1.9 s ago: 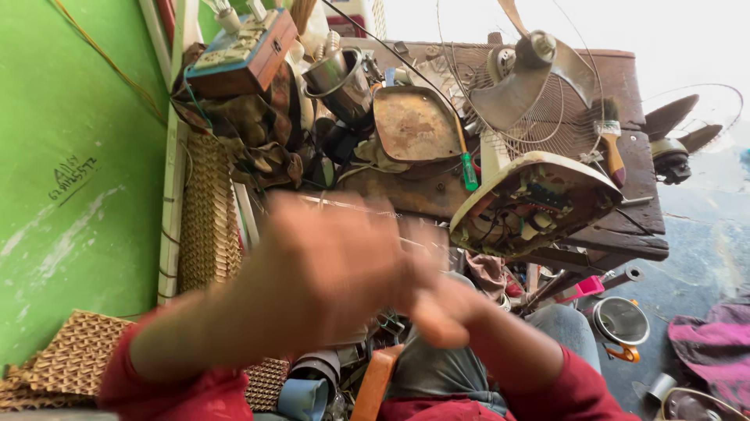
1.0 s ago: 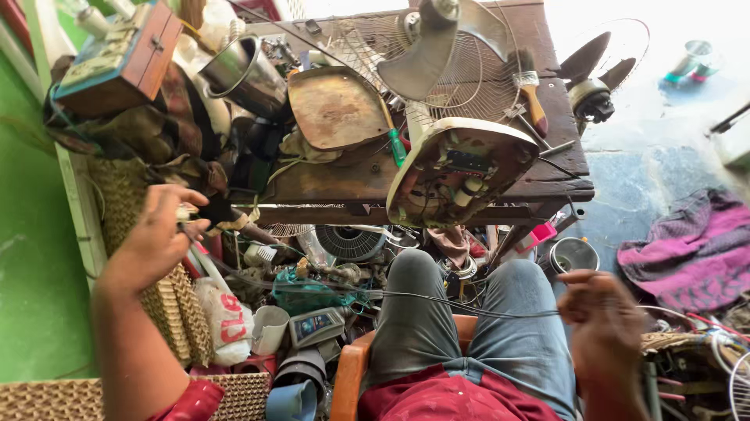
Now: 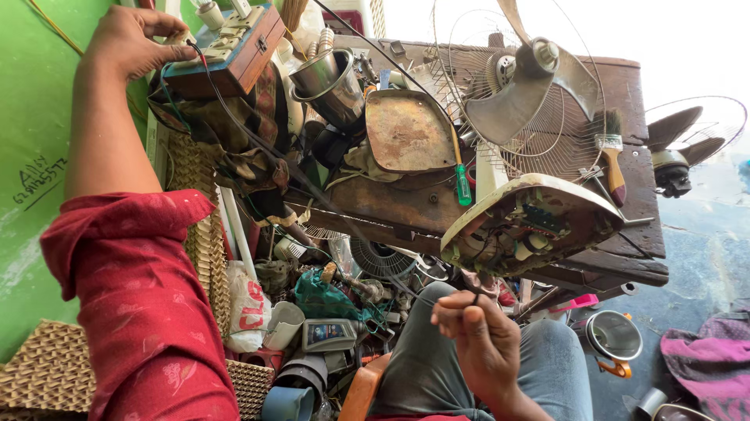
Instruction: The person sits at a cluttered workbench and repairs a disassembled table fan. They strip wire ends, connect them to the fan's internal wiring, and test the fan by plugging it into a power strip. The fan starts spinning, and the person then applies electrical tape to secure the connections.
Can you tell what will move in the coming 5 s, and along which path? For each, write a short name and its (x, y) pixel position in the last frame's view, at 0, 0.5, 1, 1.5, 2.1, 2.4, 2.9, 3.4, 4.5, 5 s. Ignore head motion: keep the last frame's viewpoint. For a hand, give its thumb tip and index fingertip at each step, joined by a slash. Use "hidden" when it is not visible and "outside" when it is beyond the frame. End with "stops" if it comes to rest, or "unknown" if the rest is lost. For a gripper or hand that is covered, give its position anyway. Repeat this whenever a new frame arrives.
blue-topped wooden socket board with bulb: (229, 49) (229, 49) (229, 49) (229, 49) (225, 63) (221, 48) (275, 46) (370, 73) (391, 161) (388, 141)
black test leads with white plug: (334, 210) (330, 201) (353, 244) (356, 243) (384, 234) (384, 225) (426, 231) (460, 286) (481, 323) (502, 341)
dark floral cloth: (240, 129) (240, 129) (240, 129) (240, 129) (240, 129) (206, 115) (254, 160) (300, 135) (316, 152) (316, 165)
left hand: (190, 55)/(181, 30) (182, 57)/(182, 45) (485, 369)/(485, 347) (201, 118)/(183, 110) (195, 57)/(243, 61) (196, 28)/(235, 24) (287, 56)/(295, 61) (371, 107)/(374, 112) (401, 197)/(386, 184) (386, 179)/(384, 184)
right hand: (477, 316)/(446, 304) (525, 327)/(499, 308) (475, 357)/(478, 357) (491, 345)/(496, 342) (516, 346)/(517, 341) (514, 349)/(516, 343) (526, 353)/(532, 352) (542, 356)/(545, 357) (540, 357)/(541, 356) (513, 354)/(513, 341)

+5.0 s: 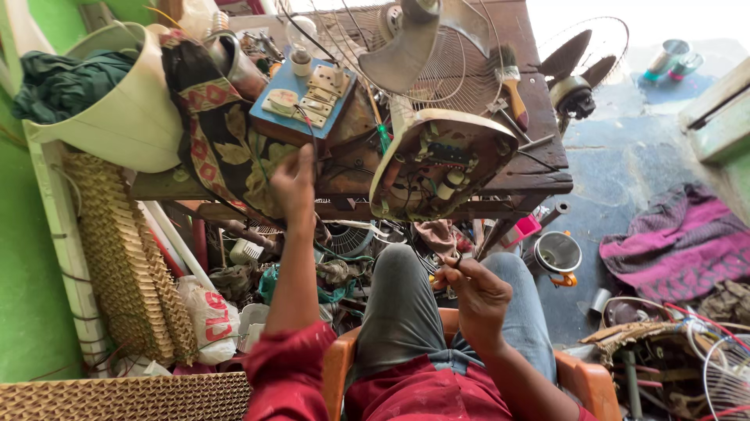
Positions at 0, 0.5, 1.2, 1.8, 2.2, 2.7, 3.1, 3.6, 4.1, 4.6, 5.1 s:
black test leads with white plug: (443, 263) (429, 273) (412, 273) (434, 273) (445, 278) (431, 268) (435, 271) (443, 258) (454, 241) (453, 238) (460, 239)
left hand: (304, 144)/(305, 151) (429, 299)/(429, 283) (352, 303)/(355, 311) (400, 305)/(394, 318) (392, 291)/(383, 300) (360, 238)/(354, 251) (395, 244)/(384, 252) (423, 226)/(413, 237) (426, 221)/(418, 233) (428, 224)/(418, 235) (420, 223)/(412, 237)
right hand: (454, 271)/(452, 260) (431, 304)/(429, 297) (461, 300)/(459, 291) (467, 300)/(470, 294) (498, 291)/(501, 284) (495, 247)/(495, 240) (484, 241)/(485, 235) (492, 219)/(494, 214) (489, 217)/(493, 212) stops

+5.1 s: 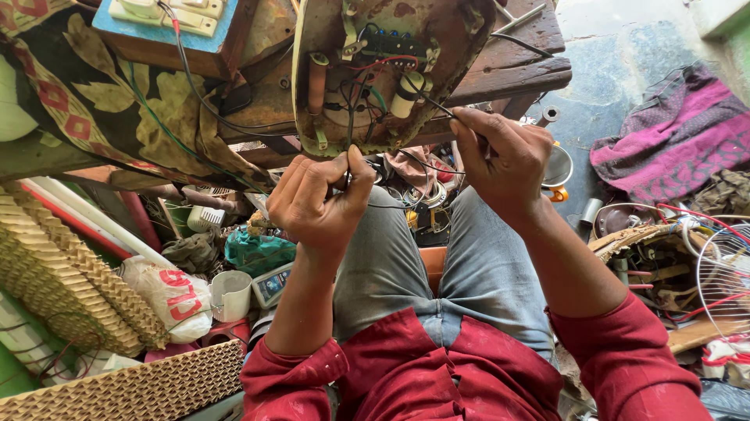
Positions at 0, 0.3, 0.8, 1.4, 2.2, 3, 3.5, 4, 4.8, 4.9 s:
black test leads with white plug: (416, 161) (416, 160) (415, 160) (395, 214) (385, 211) (312, 193) (295, 192) (292, 245) (391, 186) (401, 210)
black power cord: (523, 43) (523, 43) (523, 43) (523, 43) (523, 43) (576, 5) (549, 59) (523, 79) (462, 126) (462, 126)
left hand: (353, 145)/(343, 167) (352, 142)/(345, 164) (358, 146)/(348, 165) (385, 200)/(377, 210) (365, 232)/(371, 222) (311, 220)/(323, 209) (297, 224)/(311, 213) (217, 229)/(243, 223) (385, 214)/(398, 201) (375, 210)/(390, 198)
right hand: (454, 121)/(458, 111) (456, 126)/(460, 118) (458, 122)/(461, 113) (457, 200)/(465, 207) (419, 240)/(417, 223) (620, 62)/(610, 58) (618, 54)/(621, 49) (516, 95)/(523, 91) (418, 211)/(423, 202) (437, 210)/(444, 203)

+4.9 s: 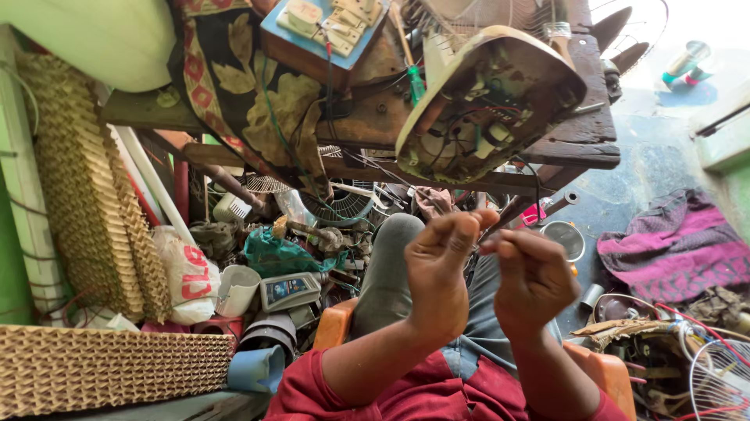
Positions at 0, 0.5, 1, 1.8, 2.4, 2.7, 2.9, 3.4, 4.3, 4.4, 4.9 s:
black test leads with white plug: (478, 234) (469, 254) (481, 260) (468, 254) (440, 243) (415, 244) (426, 238) (450, 228) (470, 231) stops
left hand: (464, 226)/(475, 221) (437, 223)/(444, 224) (454, 224)/(452, 231) (429, 224)/(431, 230) (410, 193)/(403, 204) (401, 206)/(390, 206) (401, 185)/(394, 189) (437, 178)/(428, 180) (448, 165)/(436, 171) (447, 165)/(435, 172) (445, 171)/(437, 180)
right hand: (505, 243)/(512, 238) (535, 251)/(548, 250) (543, 256)/(560, 254) (556, 251)/(571, 247) (533, 206)/(539, 212) (502, 228)/(502, 229) (536, 208)/(535, 205) (544, 186)/(549, 172) (536, 185)/(542, 175) (534, 185)/(538, 173) (559, 197)/(569, 186)

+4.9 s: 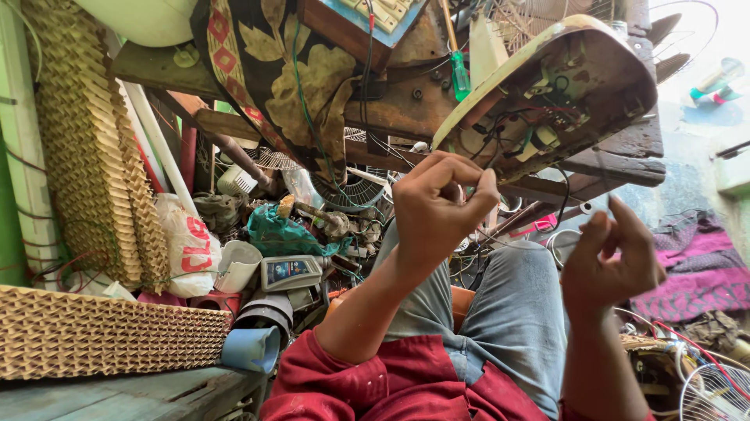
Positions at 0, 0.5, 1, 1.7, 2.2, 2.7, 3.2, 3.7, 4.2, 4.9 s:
black test leads with white plug: (492, 239) (559, 227) (567, 255) (500, 208) (428, 142) (368, 198) outside stops
cream table fan: (541, 76) (541, 76) (541, 76) (541, 76) (541, 76) (541, 76) (541, 76) (541, 76) (516, 31) outside
left hand: (490, 174)/(480, 183) (561, 246)/(562, 237) (527, 247)/(535, 229) (347, 8)/outside (274, 40)/(254, 15) (359, 202)/(371, 206) outside outside (465, 16)/outside (524, 16)/(516, 48)
right hand: (600, 213)/(614, 203) (543, 264)/(563, 267) (557, 274)/(576, 263) (566, 284)/(587, 271) (457, 250)/(468, 239) (372, 255)/(372, 243) (460, 241)/(472, 220) (643, 61)/(654, 51) outside outside

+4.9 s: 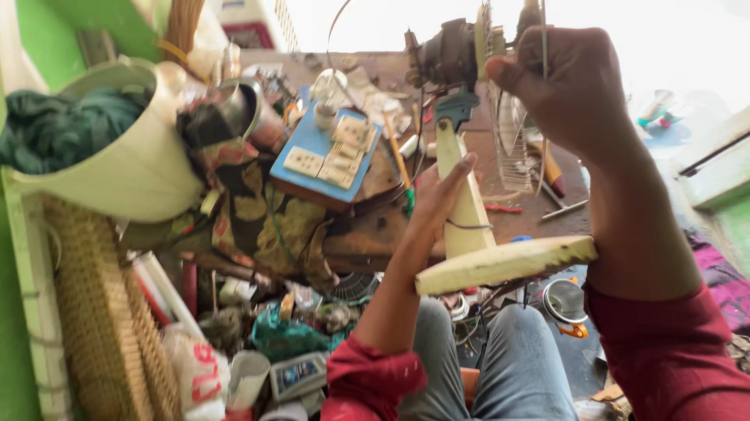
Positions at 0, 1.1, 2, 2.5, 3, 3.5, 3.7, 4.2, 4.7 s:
cream table fan: (469, 164) (579, 112) (604, 148) stops
white cylindrical capacitor: hidden (471, 235) (471, 235) (542, 187) (576, 206) (573, 214) (585, 203) (586, 237) (592, 232)
left hand: (471, 157)/(471, 168) (550, 134)/(517, 137) (481, 175)/(484, 161) (489, 196)/(490, 178) (576, 123)/(581, 128) (587, 103)/(602, 100) (582, 127)/(592, 119) (541, 117)/(580, 116) (443, 219)/(438, 200)
right hand: (496, 67)/(533, 91) (677, 153)/(681, 141) (604, 168)/(614, 168) (546, 147)/(550, 134) (575, 148)/(570, 146) (543, 166)/(555, 150) (552, 155)/(551, 155) (558, 194)/(563, 209) (557, 207)/(583, 176)

